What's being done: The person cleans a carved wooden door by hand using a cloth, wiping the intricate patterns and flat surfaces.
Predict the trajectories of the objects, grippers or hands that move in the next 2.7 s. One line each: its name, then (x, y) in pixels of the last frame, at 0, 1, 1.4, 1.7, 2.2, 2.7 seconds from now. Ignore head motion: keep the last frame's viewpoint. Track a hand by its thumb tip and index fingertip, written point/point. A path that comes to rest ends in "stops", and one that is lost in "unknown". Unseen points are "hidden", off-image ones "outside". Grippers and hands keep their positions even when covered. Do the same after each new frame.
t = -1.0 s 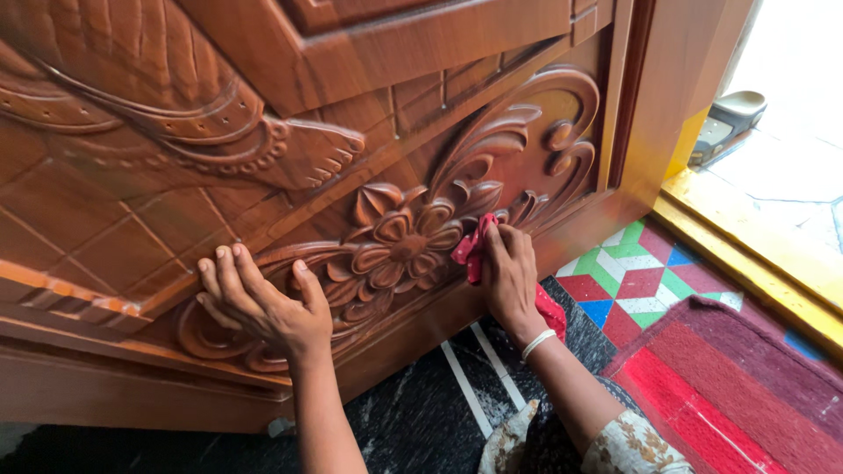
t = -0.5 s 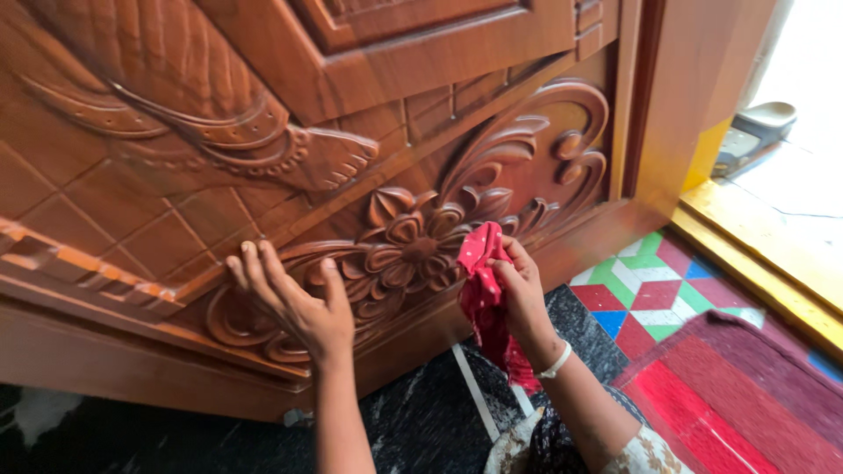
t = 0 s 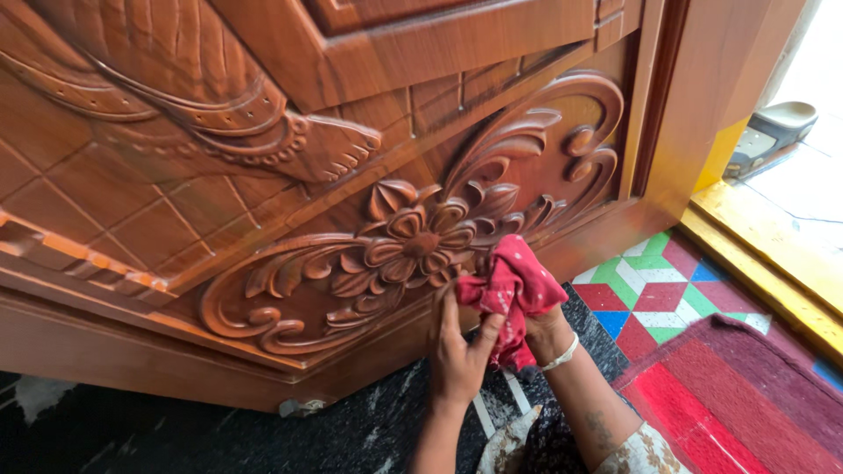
red patterned cloth: (511, 296) (457, 268) (554, 204) (602, 204) (503, 278) (377, 360)
left hand: (501, 311)/(464, 272) (439, 277)/(430, 259) (577, 236)/(588, 207) (613, 231)/(631, 207) (512, 293)/(524, 277) (423, 345)/(409, 344)
right hand: (518, 259)/(500, 252) (589, 228)/(601, 225) (606, 227)/(590, 216) (633, 234)/(623, 213) (626, 232)/(606, 226) (593, 229)/(579, 226)

